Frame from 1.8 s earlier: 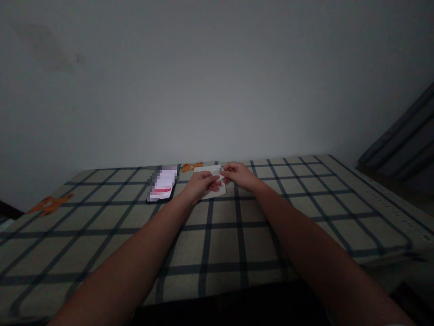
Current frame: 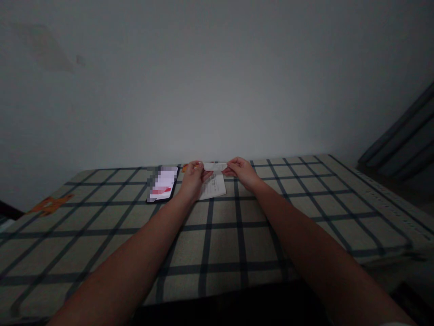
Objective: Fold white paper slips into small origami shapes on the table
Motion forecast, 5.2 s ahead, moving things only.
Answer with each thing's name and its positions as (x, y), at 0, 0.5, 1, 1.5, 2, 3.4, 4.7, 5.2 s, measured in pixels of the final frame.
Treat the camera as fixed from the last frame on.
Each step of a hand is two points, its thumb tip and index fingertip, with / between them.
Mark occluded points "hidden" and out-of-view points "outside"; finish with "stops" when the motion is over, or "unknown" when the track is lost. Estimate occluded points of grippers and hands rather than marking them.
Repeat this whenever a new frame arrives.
small folded white paper: (215, 167) (216, 167) (215, 169) (217, 170) (218, 175) (216, 170) (220, 176) (217, 176)
left hand: (204, 163)/(201, 164) (212, 168)/(209, 161) (212, 169)/(210, 162) (217, 172)/(216, 168) (217, 175)/(216, 175) (208, 165)/(210, 171) (217, 173)/(220, 173) (215, 177)/(215, 174)
right hand: (228, 164)/(229, 165) (226, 165)/(230, 166) (225, 166)/(228, 166) (221, 173)/(223, 175) (221, 177)/(220, 177) (220, 175)/(221, 175) stops

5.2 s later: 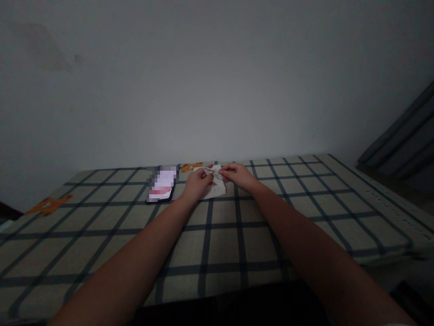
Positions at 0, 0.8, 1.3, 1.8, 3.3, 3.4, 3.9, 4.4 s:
small folded white paper: (216, 176) (216, 174) (216, 173) (209, 171) (233, 165) (233, 165) (233, 165) hidden
printed white paper sheet: (213, 188) (213, 188) (213, 188) (213, 188) (208, 180) (208, 180) (204, 172) (211, 163)
white printed paper booklet: (212, 189) (212, 189) (212, 189) (212, 189) (212, 189) (212, 189) (212, 189) (202, 188)
left hand: (214, 177)/(215, 174) (216, 178)/(217, 166) (215, 178)/(215, 167) (207, 176)/(204, 165) (206, 172)/(208, 166) (204, 170)/(206, 165) (194, 163)/(198, 163) (201, 171)/(195, 161)
right hand: (221, 173)/(220, 173) (221, 178)/(218, 173) (224, 177)/(219, 169) (216, 179)/(217, 175) (213, 189)/(214, 191) (213, 187)/(214, 189) (218, 176)/(220, 177) (228, 161)/(229, 163)

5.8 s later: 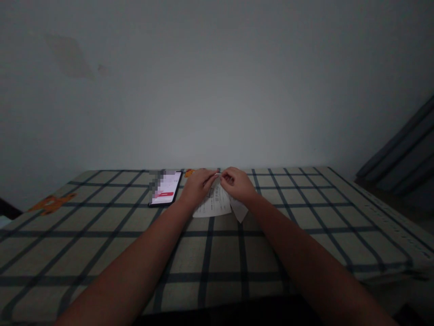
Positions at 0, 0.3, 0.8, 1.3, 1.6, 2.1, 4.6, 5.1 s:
printed white paper sheet: (234, 199) (235, 197) (235, 194) (225, 203) (228, 200) (232, 192) (230, 182) (228, 181)
white printed paper booklet: (212, 198) (212, 199) (212, 197) (211, 194) (212, 195) (211, 196) (200, 182) (200, 182)
left hand: (217, 179)/(219, 173) (217, 179)/(220, 174) (213, 175)/(217, 174) (209, 172)/(211, 171) (216, 176)/(214, 172) (211, 173)/(212, 172) unknown
right hand: (222, 179)/(222, 180) (223, 179)/(223, 181) (225, 178)/(224, 181) (224, 183)/(222, 184) (224, 181)/(226, 184) (226, 180)/(223, 182) (240, 171)/(231, 170) (238, 172)/(230, 169)

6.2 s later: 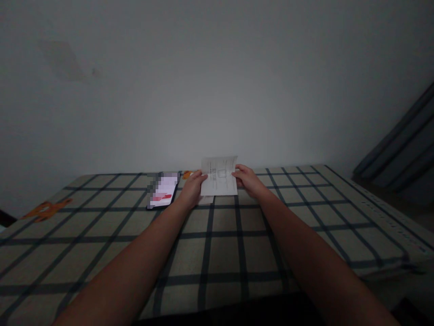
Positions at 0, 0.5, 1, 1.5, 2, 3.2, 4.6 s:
printed white paper sheet: (219, 176) (221, 183) (220, 176) (218, 187) (219, 189) (221, 187) (221, 182)
left hand: (209, 177)/(212, 173) (214, 178)/(213, 170) (211, 174)/(206, 163) (216, 180)/(217, 179) (215, 180)/(217, 181) (212, 175)/(215, 178) (214, 178)/(215, 182)
right hand: (232, 174)/(230, 170) (234, 175)/(229, 172) (231, 173)/(231, 174) (228, 177)/(228, 179) (227, 175)/(225, 177) (227, 174)/(230, 178) (230, 171)/(230, 172)

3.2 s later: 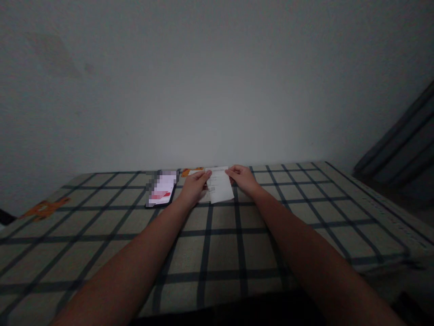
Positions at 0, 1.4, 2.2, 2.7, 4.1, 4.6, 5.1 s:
printed white paper sheet: (220, 185) (220, 179) (219, 173) (222, 169) (216, 167) (209, 174) (212, 174)
right hand: (226, 171)/(229, 176) (229, 169)/(229, 170) (227, 171)/(228, 175) (230, 169)/(231, 173) (225, 174)/(225, 178) (221, 182)/(223, 185) (229, 170)/(229, 171)

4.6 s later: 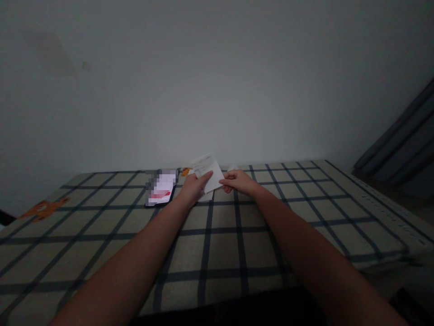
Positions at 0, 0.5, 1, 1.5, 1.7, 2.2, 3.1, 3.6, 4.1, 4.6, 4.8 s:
printed white paper sheet: (208, 173) (211, 173) (219, 181) (220, 182) (223, 186) (224, 190) (222, 183) (220, 180) (218, 180) (220, 180) (223, 183)
left hand: (211, 174)/(212, 171) (207, 170)/(208, 170) (214, 178)/(216, 176) (216, 177)/(216, 177) (217, 183)/(218, 184) (220, 185)/(222, 187) (216, 179)/(218, 182) (213, 175)/(217, 176) (214, 176)/(216, 177) (214, 177)/(218, 178) (217, 183)/(217, 190)
right hand: (221, 181)/(222, 184) (228, 169)/(228, 170) (228, 170)/(228, 172) (228, 170)/(227, 173) (227, 172)/(227, 175) (224, 175)/(225, 178) (225, 173)/(224, 175) (229, 167)/(230, 173) (231, 166)/(231, 173) (228, 172)/(229, 177) (228, 173)/(232, 179)

